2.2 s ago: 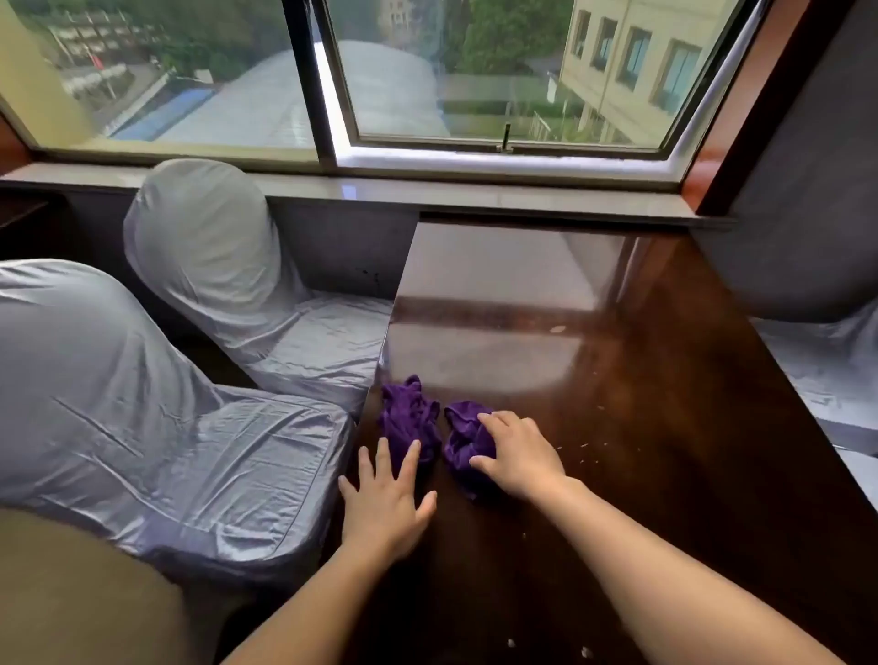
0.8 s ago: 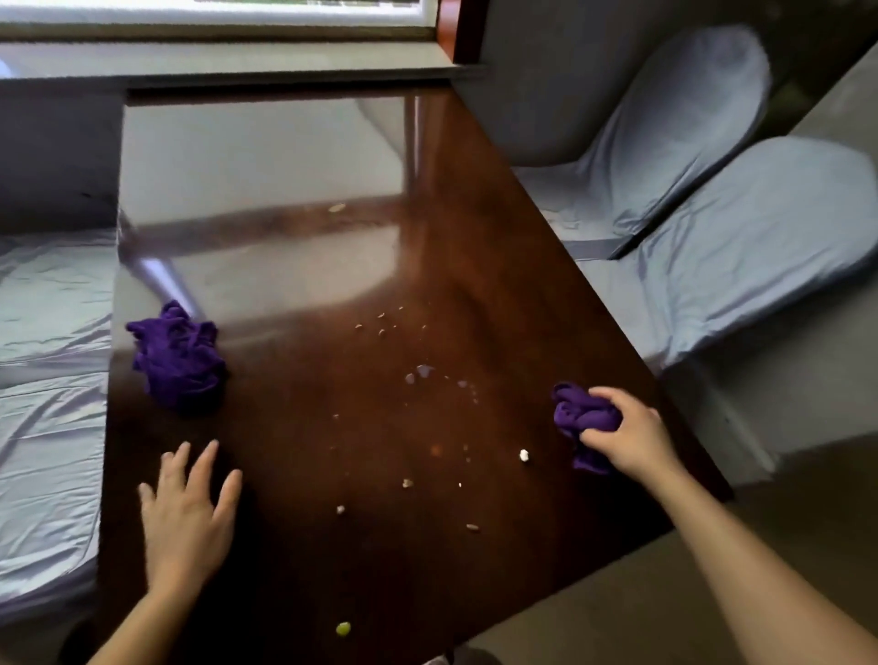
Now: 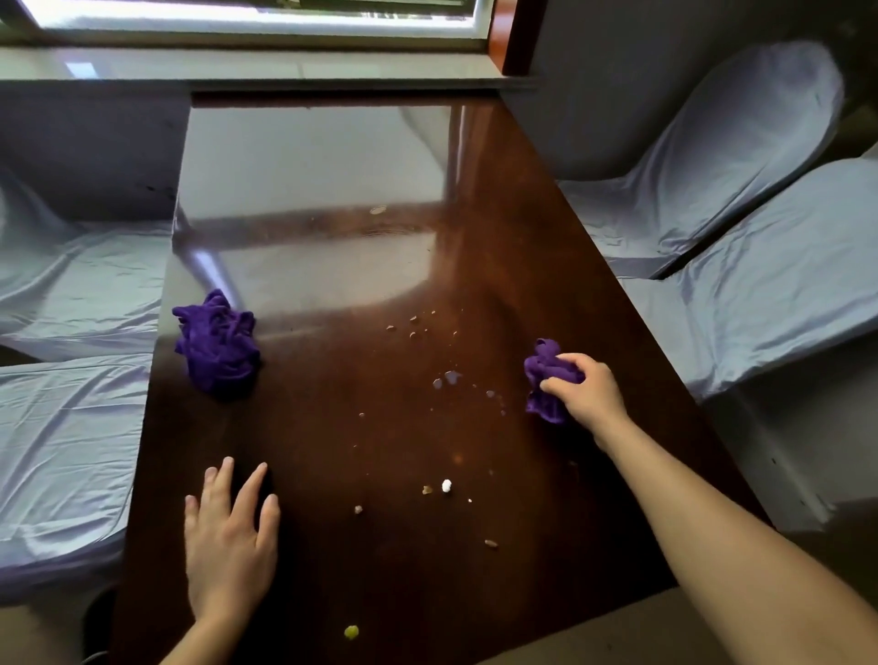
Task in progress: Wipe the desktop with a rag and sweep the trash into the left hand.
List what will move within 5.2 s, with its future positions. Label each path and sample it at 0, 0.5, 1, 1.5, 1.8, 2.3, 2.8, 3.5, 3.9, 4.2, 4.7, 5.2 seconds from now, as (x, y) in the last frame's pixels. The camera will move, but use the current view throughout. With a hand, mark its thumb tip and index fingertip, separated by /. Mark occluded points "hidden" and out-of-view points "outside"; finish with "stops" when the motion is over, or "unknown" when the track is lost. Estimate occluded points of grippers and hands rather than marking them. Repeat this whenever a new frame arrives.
purple rag: (549, 380) (464, 389) (399, 409) (349, 402) (422, 384) (421, 461) (486, 507) (417, 477) (420, 415) (339, 489) (464, 463) (387, 489)
bunch of small trash crumbs: (434, 496) (434, 496) (434, 496) (434, 496) (434, 496) (415, 520) (383, 539) (383, 539) (383, 539) (386, 543) (393, 538) (393, 538)
left hand: (270, 504)/(260, 473) (278, 501)/(260, 472) (278, 501)/(260, 474) (278, 502)/(260, 473) (277, 502)/(261, 475) (275, 500)/(261, 472) (238, 499)/(242, 477) (262, 546)/(261, 517) (275, 551)/(263, 520) (278, 558)/(265, 520) (280, 555)/(267, 521) (264, 584)/(259, 526)
right hand: (540, 383)/(551, 363) (475, 404)/(471, 372) (405, 431)/(396, 401) (351, 425)/(347, 398) (421, 388)/(416, 363) (432, 460)/(421, 431) (477, 530)/(490, 495) (410, 507)/(415, 471) (412, 422)/(418, 393) (347, 510)/(340, 482) (464, 481)/(466, 452) (389, 494)/(393, 459)

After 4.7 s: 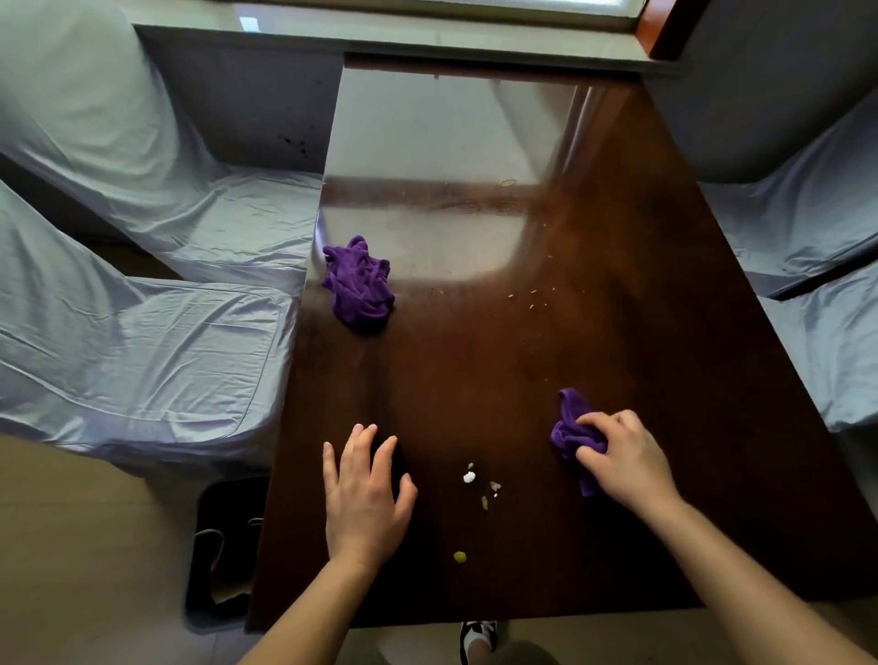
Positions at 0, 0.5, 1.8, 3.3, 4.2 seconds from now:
purple rag: (576, 433) (511, 438) (439, 515) (330, 521) (266, 549)
bunch of small trash crumbs: (479, 490) (479, 490) (397, 514) (335, 514) (315, 528)
left hand: (405, 476)/(392, 445) (389, 497)/(385, 448) (344, 472)/(358, 447) (244, 482)/(274, 465) (241, 501)/(273, 483)
right hand: (576, 450)/(578, 424) (514, 443)/(518, 413) (457, 519)/(478, 501) (340, 514)/(355, 487) (273, 543)/(285, 507)

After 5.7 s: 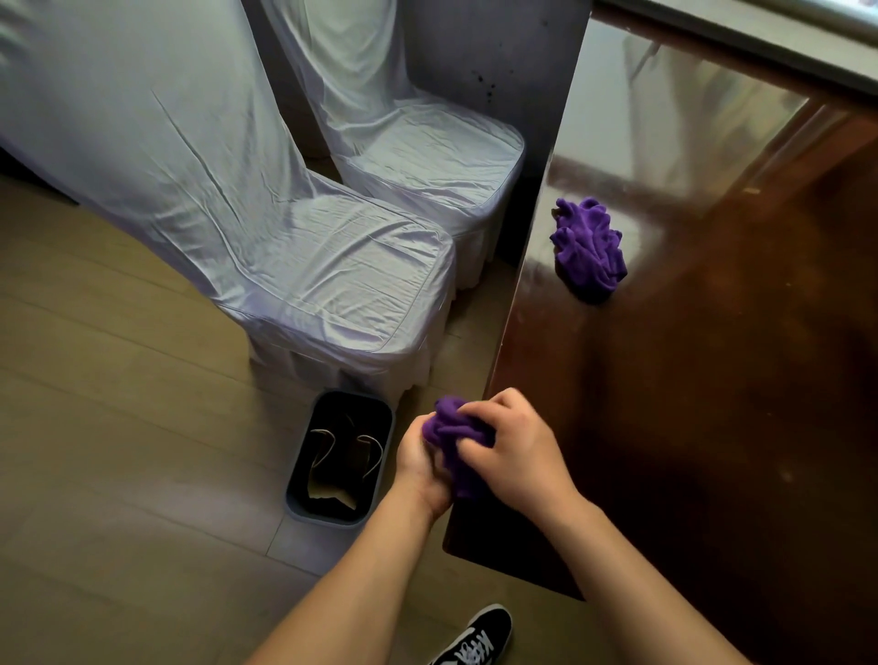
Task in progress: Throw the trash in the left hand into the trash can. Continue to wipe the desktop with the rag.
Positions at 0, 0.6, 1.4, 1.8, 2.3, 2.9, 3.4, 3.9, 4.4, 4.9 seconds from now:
purple rag: (456, 439) (456, 433) (438, 416) (441, 419) (443, 421) (450, 421) (481, 408) (619, 450) (740, 502) (722, 418)
bunch of small trash crumbs: hidden (358, 453) (305, 432) hidden hidden hidden hidden hidden hidden hidden
left hand: (452, 416)/(469, 415) (353, 427)/(379, 417) (295, 413)/(321, 407) (300, 396)/(320, 397) (296, 390)/(328, 397) (286, 389)/(320, 396) (299, 364)/(334, 363) (435, 342)/(456, 338) (601, 382)/(591, 353) (611, 358)/(597, 313)
right hand: (459, 440)/(454, 409) (463, 425)/(460, 398) (440, 403)/(441, 375) (444, 405)/(445, 377) (447, 411)/(449, 382) (455, 411)/(458, 383) (489, 402)/(494, 372) (641, 449)/(649, 423) (758, 494)/(770, 469) (735, 404)/(746, 383)

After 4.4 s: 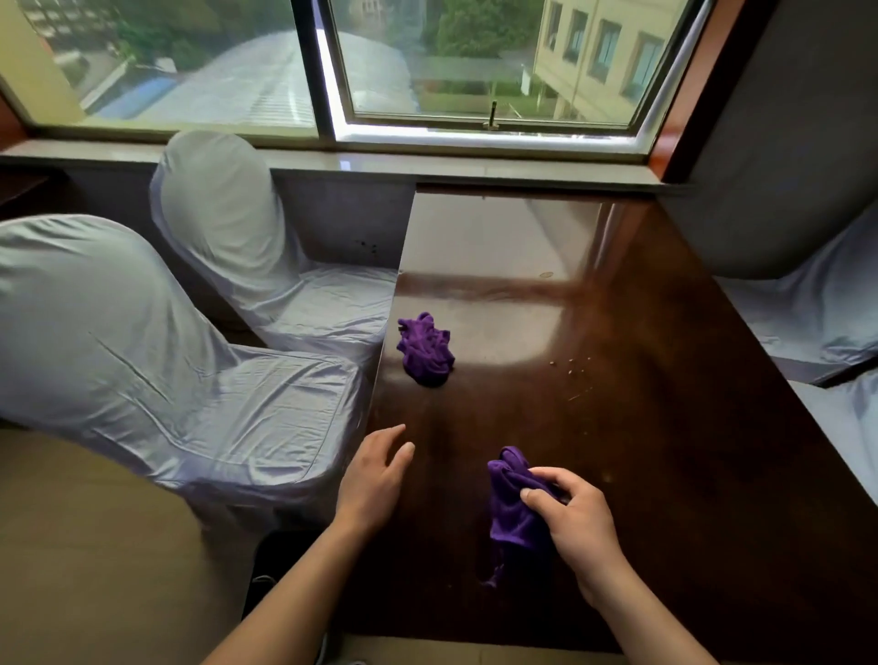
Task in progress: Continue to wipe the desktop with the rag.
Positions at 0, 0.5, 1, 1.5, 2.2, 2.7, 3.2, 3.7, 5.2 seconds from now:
purple rag: (514, 503) (500, 445) (477, 340) (472, 328) stops
purple rag: (425, 348) (425, 348) (425, 348) (420, 344) (466, 421) (603, 401) (626, 377) (634, 387) (563, 376)
left hand: (407, 444)/(404, 426) (426, 425)/(416, 395) (429, 382)/(411, 356) (420, 385)/(407, 369) (411, 380)/(403, 375) (504, 393)/(495, 371) (528, 403)/(518, 374) (519, 397)/(508, 373) (491, 408)/(482, 385)
right hand: (522, 493)/(523, 471) (503, 432)/(508, 415) (480, 332)/(483, 317) (421, 334)/(424, 315) (471, 448)/(469, 432) (572, 421)/(580, 396) (612, 385)/(619, 368) (637, 401)/(638, 382) (564, 395)/(562, 376)

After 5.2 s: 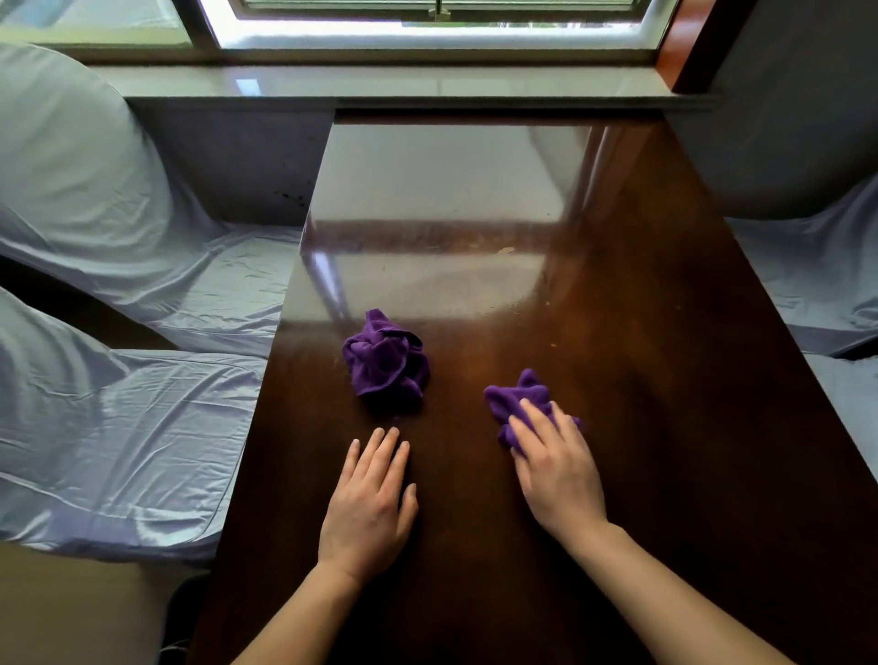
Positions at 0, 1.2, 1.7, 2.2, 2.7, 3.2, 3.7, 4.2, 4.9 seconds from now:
purple rag: (524, 410) (545, 388) (555, 388) (480, 425) (663, 391) (511, 461) (496, 433) (558, 298) (468, 305)
left hand: (411, 487)/(403, 445) (369, 468)/(379, 450) (369, 472)/(377, 450) (367, 471)/(374, 451) stops
right hand: (520, 454)/(518, 423) (535, 429)/(537, 404) (567, 416)/(562, 390) (484, 471)/(470, 444) (646, 428)/(650, 404) (526, 513)/(508, 479) (528, 461)/(510, 440) (550, 316)/(551, 309) (467, 323)/(464, 316)

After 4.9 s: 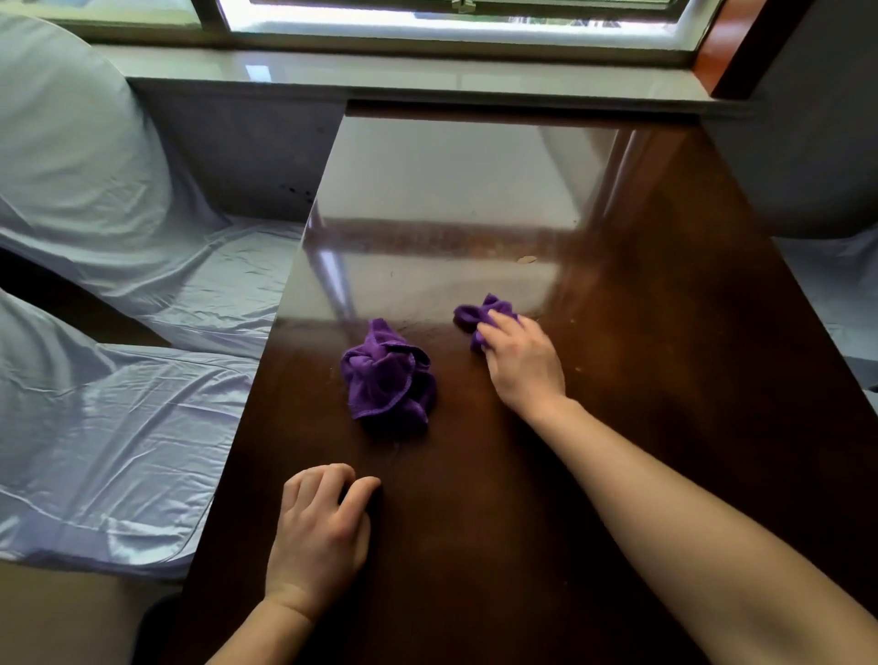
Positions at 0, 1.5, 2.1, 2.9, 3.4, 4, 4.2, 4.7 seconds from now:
purple rag: (486, 319) (383, 533) (356, 515) (303, 356) (338, 491) (236, 527) (280, 471) (288, 455)
left hand: (356, 509)/(364, 481) (275, 548)/(283, 528) (275, 547)/(281, 529) (267, 545)/(271, 526) (259, 542)/(266, 528) (225, 566)/(239, 556) (233, 568)/(248, 545) (223, 581)/(252, 534)
right hand: (484, 339)/(481, 331) (396, 609)/(376, 565) (370, 573)/(350, 536) (292, 381)/(306, 359) (334, 549)/(324, 512) (251, 574)/(240, 536) (263, 532)/(260, 496) (281, 488)/(280, 457)

